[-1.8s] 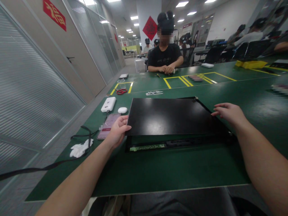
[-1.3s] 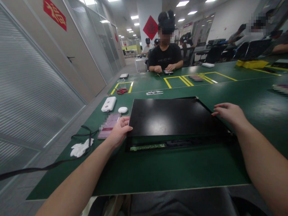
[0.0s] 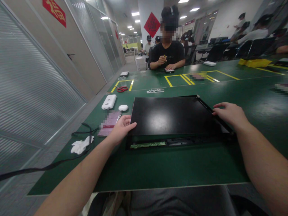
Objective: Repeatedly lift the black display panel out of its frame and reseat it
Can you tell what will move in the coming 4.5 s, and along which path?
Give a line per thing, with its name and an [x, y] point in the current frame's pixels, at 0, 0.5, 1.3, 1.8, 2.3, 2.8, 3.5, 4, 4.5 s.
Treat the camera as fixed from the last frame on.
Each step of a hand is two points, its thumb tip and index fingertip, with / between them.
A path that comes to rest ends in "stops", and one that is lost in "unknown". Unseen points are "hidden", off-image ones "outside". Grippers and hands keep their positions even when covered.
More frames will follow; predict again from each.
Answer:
left hand: [138, 124]/[133, 118] [139, 125]/[136, 115] [137, 127]/[133, 120] [139, 131]/[135, 123] [138, 131]/[135, 124] [138, 131]/[135, 123] [139, 132]/[136, 121] [139, 143]/[139, 120] [138, 143]/[138, 120]

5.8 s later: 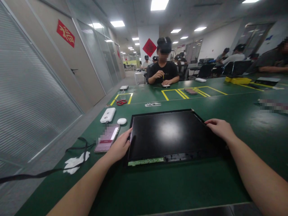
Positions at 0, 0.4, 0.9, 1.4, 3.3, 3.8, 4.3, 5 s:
black display panel: [170, 132] [169, 130] [168, 130] [168, 130] [170, 127] [172, 125] [169, 121] [176, 118]
left hand: [130, 141]/[134, 128] [130, 136]/[131, 126] [131, 135]/[128, 127] [133, 133]/[128, 127] unknown
right hand: [208, 125]/[205, 124] [207, 125]/[204, 125] [207, 125]/[205, 125] [208, 127]/[203, 125] [207, 127]/[204, 125] [206, 122]/[205, 122] [209, 118]/[202, 116] [223, 116]/[216, 108]

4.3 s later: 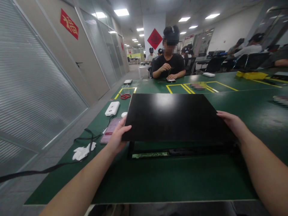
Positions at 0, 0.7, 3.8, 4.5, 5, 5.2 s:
black display panel: [174, 116] [181, 113] [217, 102] [176, 114] [168, 121] [168, 120]
left hand: [133, 126]/[132, 113] [133, 123]/[136, 119] [135, 127]/[135, 121] [133, 124]/[133, 117] [134, 127]/[131, 117] [134, 126]/[128, 117]
right hand: [216, 114]/[208, 112] [232, 113]/[225, 103] [243, 112]/[248, 109] [221, 116]/[212, 108] [216, 118]/[215, 114] [215, 118]/[214, 114]

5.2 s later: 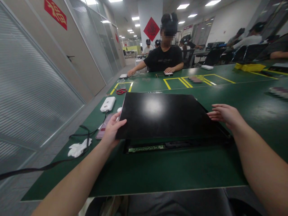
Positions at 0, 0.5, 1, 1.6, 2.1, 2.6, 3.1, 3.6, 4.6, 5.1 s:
black display panel: [165, 114] [166, 118] [168, 119] [169, 119] [170, 119] [169, 119] [170, 119] stops
left hand: [129, 121]/[124, 112] [131, 123]/[126, 117] [133, 124]/[128, 118] [136, 125]/[131, 119] [137, 124]/[133, 119] [133, 125]/[132, 117] [135, 126]/[133, 120] [135, 126]/[134, 120] [133, 128]/[133, 124] [134, 129]/[134, 125]
right hand: [212, 111]/[211, 107] [212, 111]/[211, 109] [214, 112]/[212, 110] [214, 113]/[213, 110] [214, 113]/[212, 112] stops

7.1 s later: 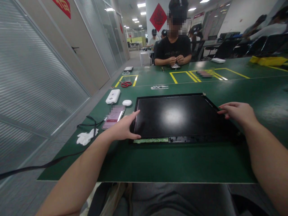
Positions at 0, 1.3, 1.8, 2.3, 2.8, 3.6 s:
left hand: [140, 137]/[139, 111] [135, 123]/[134, 118] [133, 120]/[138, 115] [135, 117]/[135, 110] [136, 115]/[130, 108] [143, 118]/[141, 113]
right hand: [222, 109]/[219, 109] [222, 109]/[220, 109] [220, 113]/[217, 110] [220, 114]/[216, 110] [219, 114]/[213, 111] [220, 114]/[213, 111]

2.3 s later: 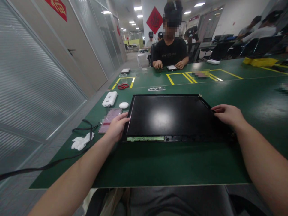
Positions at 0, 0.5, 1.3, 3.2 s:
black display panel: [171, 115] [171, 113] [173, 114] [183, 107]
left hand: [132, 120]/[132, 113] [133, 117]/[126, 110] [139, 121]/[138, 115] [137, 120]/[137, 108]
right hand: [215, 114]/[212, 111] [215, 115]/[209, 111] [215, 115]/[209, 112] [229, 104]/[232, 102]

